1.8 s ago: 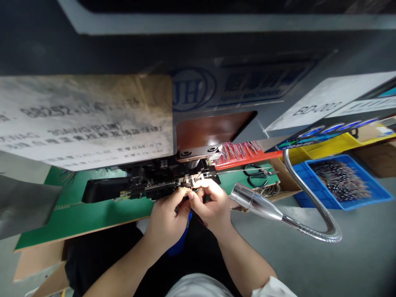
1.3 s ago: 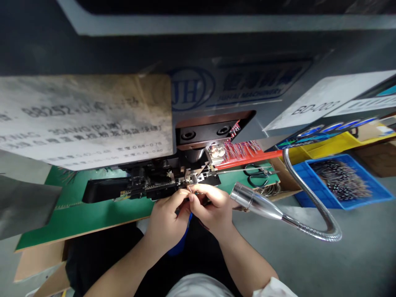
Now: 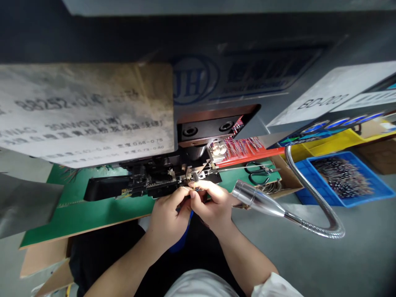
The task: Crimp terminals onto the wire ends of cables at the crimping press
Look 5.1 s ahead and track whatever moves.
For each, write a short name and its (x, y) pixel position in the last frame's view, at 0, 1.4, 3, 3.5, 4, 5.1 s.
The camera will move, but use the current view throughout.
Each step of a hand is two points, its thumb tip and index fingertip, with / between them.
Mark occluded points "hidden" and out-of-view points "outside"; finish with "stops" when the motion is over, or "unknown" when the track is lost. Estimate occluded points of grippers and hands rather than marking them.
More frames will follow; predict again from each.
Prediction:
left hand: (190, 197)/(195, 197) (190, 194)/(192, 195) (132, 288)/(138, 273) (50, 203)/(51, 198) unknown

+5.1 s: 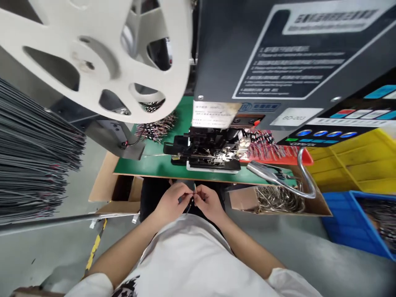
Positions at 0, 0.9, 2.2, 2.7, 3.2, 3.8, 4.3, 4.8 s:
short black cable with colored wire ends: (192, 198) (214, 182) (219, 176) (218, 172) (218, 173) (218, 172) stops
left hand: (190, 194)/(192, 196) (218, 184)/(216, 187) (226, 174)/(220, 176) (222, 170)/(217, 175) (220, 172)/(218, 175) (221, 173)/(221, 173) stops
right hand: (193, 194)/(194, 198) (215, 180)/(217, 182) (222, 165)/(222, 168) (219, 163)/(219, 168) (220, 165)/(221, 171) (221, 166)/(222, 168) (221, 166)/(216, 162) (221, 164)/(221, 165)

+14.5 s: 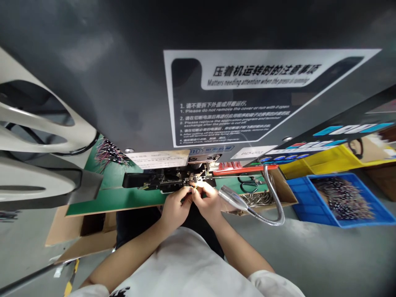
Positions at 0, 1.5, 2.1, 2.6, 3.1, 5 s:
left hand: (192, 194)/(194, 195) (192, 194)/(195, 195) (194, 196)/(196, 198) (194, 195)/(195, 198) (193, 193)/(196, 192) (168, 223)/(174, 222)

